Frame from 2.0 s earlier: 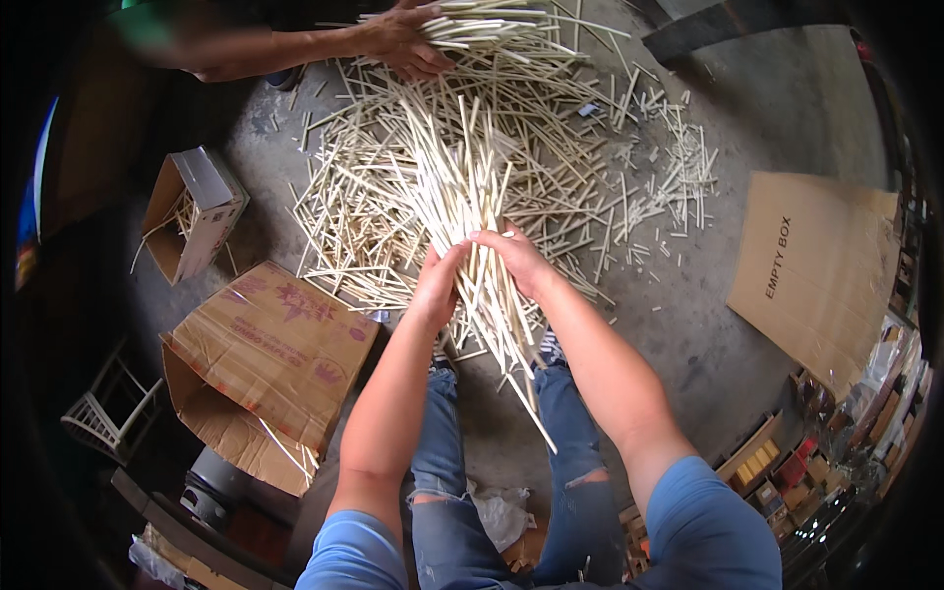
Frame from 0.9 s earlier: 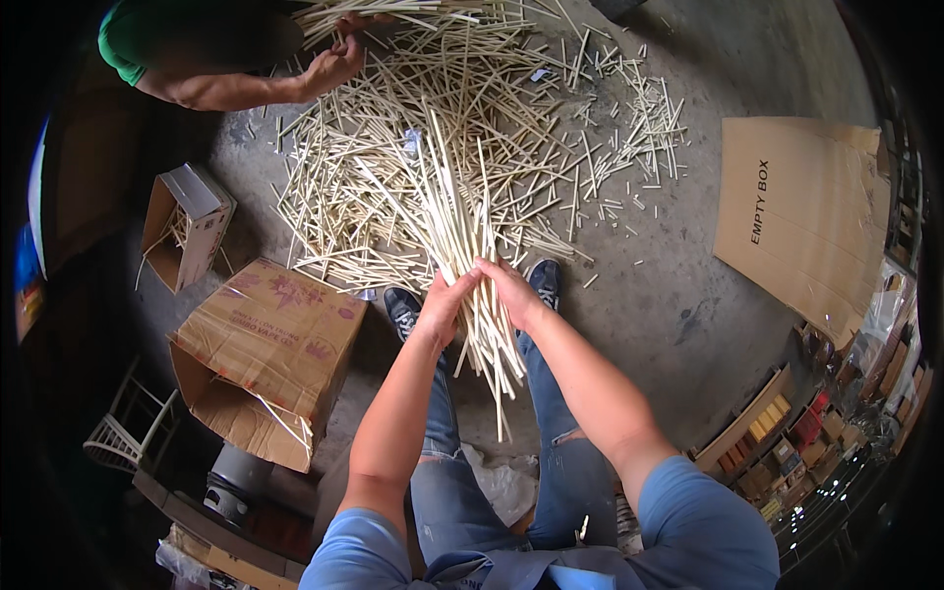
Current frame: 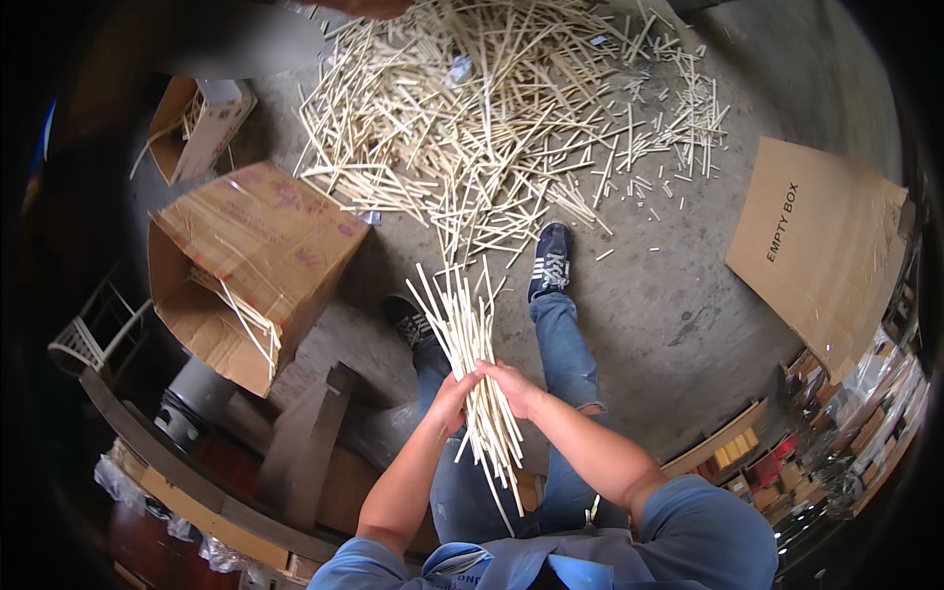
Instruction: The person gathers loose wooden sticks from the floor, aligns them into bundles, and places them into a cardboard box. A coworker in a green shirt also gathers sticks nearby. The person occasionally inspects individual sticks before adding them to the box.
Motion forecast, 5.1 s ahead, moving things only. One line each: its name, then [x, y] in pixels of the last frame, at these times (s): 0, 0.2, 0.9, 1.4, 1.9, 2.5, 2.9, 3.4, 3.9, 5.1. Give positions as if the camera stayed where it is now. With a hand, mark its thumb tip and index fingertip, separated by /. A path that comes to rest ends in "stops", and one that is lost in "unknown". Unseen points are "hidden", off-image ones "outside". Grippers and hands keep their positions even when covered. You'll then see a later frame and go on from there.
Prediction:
large bundle of wooden sticks: [478, 376] [477, 385] [475, 327] [479, 324] [482, 313] [492, 306] [491, 306] [491, 303] [490, 306] [473, 326]
left hand: [480, 370]/[485, 363] [480, 380]/[487, 374] [481, 312]/[475, 312] [464, 298]/[486, 307] [476, 285]/[490, 298] [486, 283]/[496, 294] [483, 278]/[496, 293] [481, 277]/[498, 290] [501, 288]/[503, 294] [448, 320]/[424, 302]
right hand: [476, 361]/[468, 360] [479, 373]/[469, 377] [472, 294]/[461, 316] [466, 306]/[465, 319] [472, 298]/[471, 310] [479, 293]/[474, 303] [484, 289]/[478, 300] [479, 270]/[476, 290] [465, 290]/[478, 302] [462, 330]/[459, 323]

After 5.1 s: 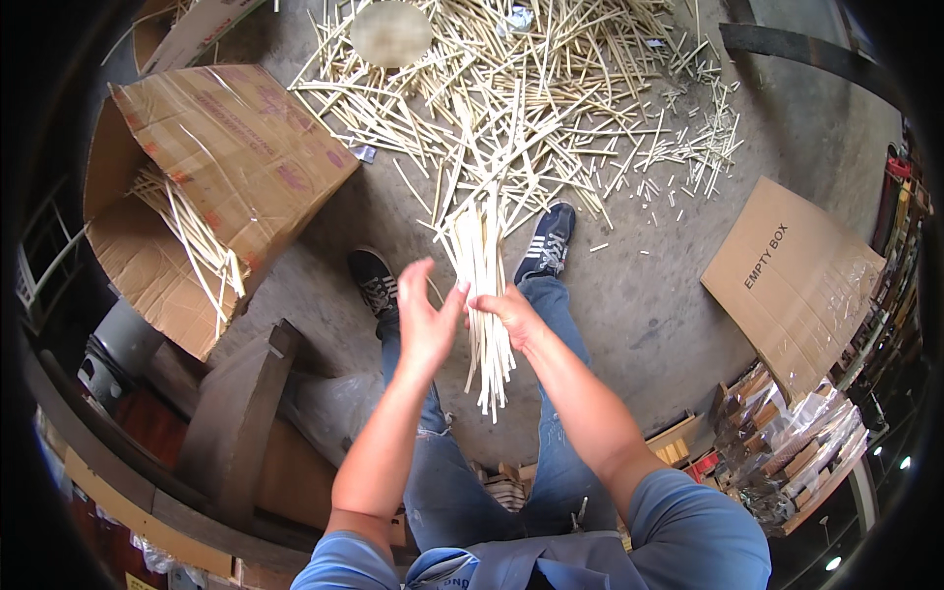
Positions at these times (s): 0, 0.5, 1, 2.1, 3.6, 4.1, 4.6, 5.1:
large bundle of wooden sticks: [484, 298] [501, 310] [722, 521] hidden hidden hidden hidden [81, 332]
few long wooden sticks: hidden [475, 148] hidden hidden hidden hidden hidden [141, 318]
left hand: [467, 286]/[435, 260] [520, 176]/[510, 174] unknown
right hand: [473, 300]/[466, 291] [480, 325]/[484, 292] [655, 529]/[674, 454] unknown

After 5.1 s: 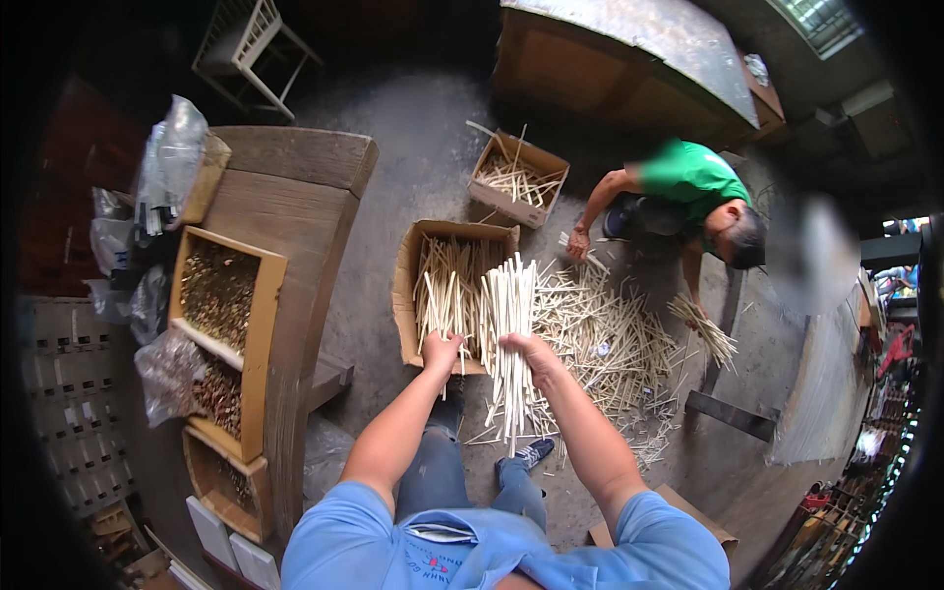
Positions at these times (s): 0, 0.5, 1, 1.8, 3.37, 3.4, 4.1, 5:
large bundle of wooden sticks: [510, 342] [485, 310] [474, 304] [442, 301] hidden hidden hidden hidden
left hand: [465, 332]/[454, 336] [458, 311]/[453, 310] [444, 290]/[440, 288] [416, 282]/[425, 296] [433, 301]/[430, 281] [433, 302]/[429, 281] [446, 302]/[450, 284] [457, 280]/[456, 285]
right hand: [505, 335]/[501, 335] [481, 300]/[479, 305] [466, 296]/[463, 302] [422, 289]/[443, 291] [491, 285]/[487, 287] [489, 282]/[486, 284] [484, 290]/[491, 289] [475, 300]/[475, 305]

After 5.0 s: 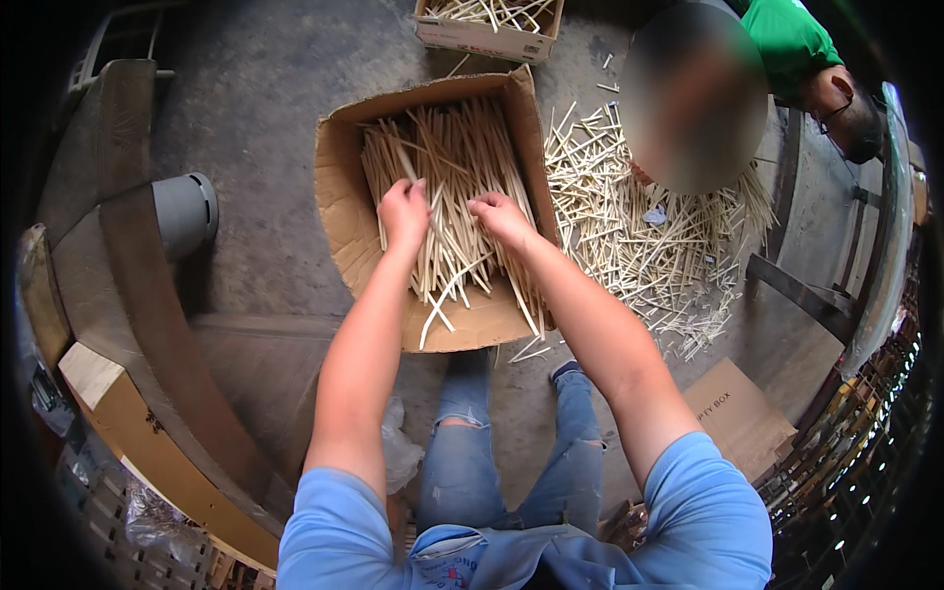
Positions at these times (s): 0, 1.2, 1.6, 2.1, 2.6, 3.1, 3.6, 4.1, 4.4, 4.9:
few short wooden sticks: hidden [520, 348] [520, 348] [520, 348] [520, 348] [518, 347] [536, 311] hidden hidden hidden
short wooden stick: hidden [571, 373] [571, 373] [498, 349] [567, 303] hidden hidden hidden hidden hidden
short wooden stick pieces: hidden hidden hidden [550, 324] [620, 318] [624, 344] [612, 342] [646, 329] [650, 309] hidden
left hand: [419, 180]/[420, 187] [580, 369]/[580, 363] [542, 402]/[539, 401] [484, 340]/[462, 337] [550, 293]/[537, 292] [517, 352]/[504, 358] [534, 304]/[520, 306] [577, 379]/[573, 375] stops
right hand: [458, 201]/[460, 207] [605, 373]/[600, 376] [581, 371]/[574, 375] [575, 316]/[569, 320] [608, 319]/[610, 320] [619, 347]/[623, 346] [609, 346]/[613, 343] [642, 332]/[646, 333] [647, 309]/[645, 312] [638, 264]/[630, 280]

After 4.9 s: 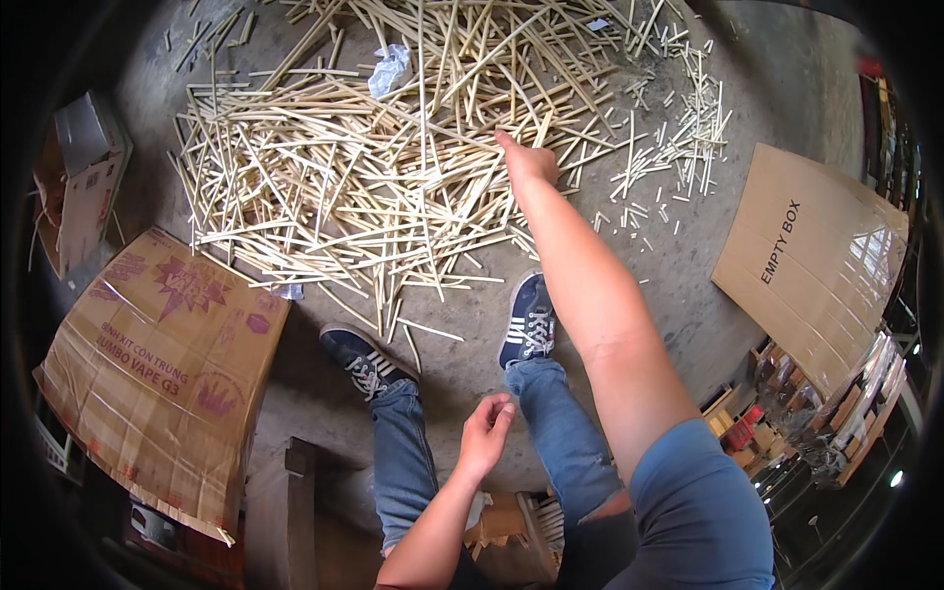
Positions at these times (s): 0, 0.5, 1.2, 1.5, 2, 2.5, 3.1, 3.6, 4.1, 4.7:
small bunch of wooden sticks: [537, 155] [544, 200] [563, 253] [608, 219] [631, 225] [533, 304] [571, 328] [503, 360] [528, 370] [540, 453]
bent wooden stick: hidden hidden [456, 365] [440, 368] [407, 380] [409, 381] [382, 383] [399, 379] [328, 420] hidden
long kinked wooden stick: hidden hidden [468, 300] [508, 293] [520, 331] [428, 384] [419, 386] [419, 389] [364, 420] hidden
left hand: [511, 408]/[508, 398] [494, 393]/[496, 386] [467, 375]/[471, 357] [448, 372]/[461, 354] [408, 372]/[421, 362] [428, 377]/[434, 362] [391, 380]/[406, 363] [411, 378]/[428, 360] [349, 432]/[359, 402] unknown
right hand: [497, 135]/[522, 161] [531, 174]/[531, 184] [552, 232]/[550, 236] [605, 187]/[604, 179] [633, 179]/[620, 187] [516, 288]/[513, 292] [545, 335]/[535, 320] [468, 383]/[463, 376] [511, 391]/[516, 400] [507, 469]/[512, 468]

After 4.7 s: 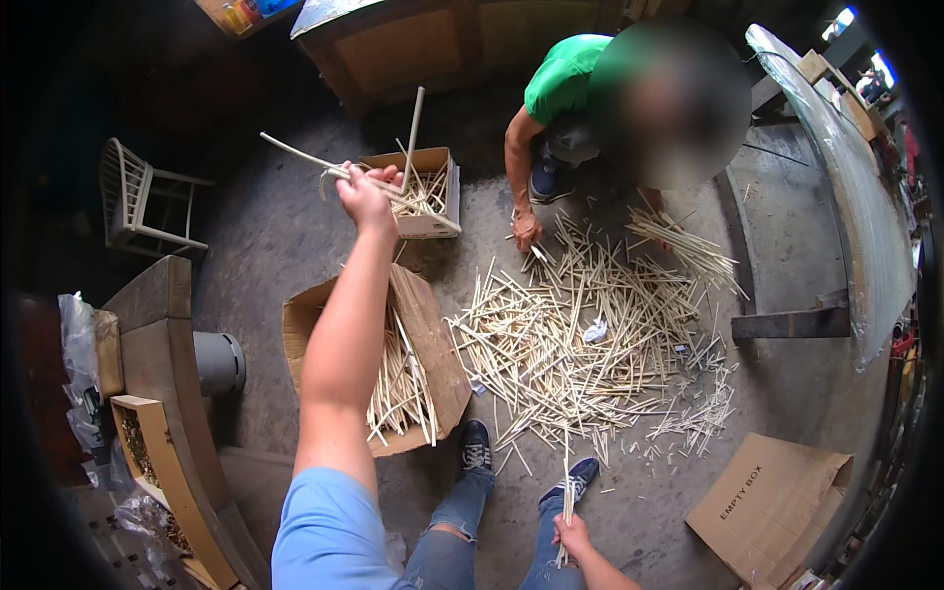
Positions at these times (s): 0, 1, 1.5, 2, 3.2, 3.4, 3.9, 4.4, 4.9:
small bunch of wooden sticks: [566, 509] [535, 473] [384, 398] hidden hidden hidden hidden hidden hidden
thin bent wooden stick: hidden [390, 360] [324, 400] [320, 399] [365, 419] [369, 408] [327, 190] hidden hidden
left hand: [337, 162]/[343, 160] [392, 375]/[382, 358] [318, 395]/[330, 394] [305, 395]/[320, 396] [224, 421]/[228, 413] [156, 433]/[151, 422] [170, 410]/[154, 391] [161, 415]/[158, 403] [160, 410]/[160, 403]
right hand: [545, 514]/[545, 517] [516, 504]/[516, 501] [382, 428]/[387, 432] [372, 387]/[384, 373] [386, 468]/[388, 459] [387, 457]/[390, 446] [354, 198]/[363, 158] [368, 393]/[385, 402] [382, 441]/[381, 451]

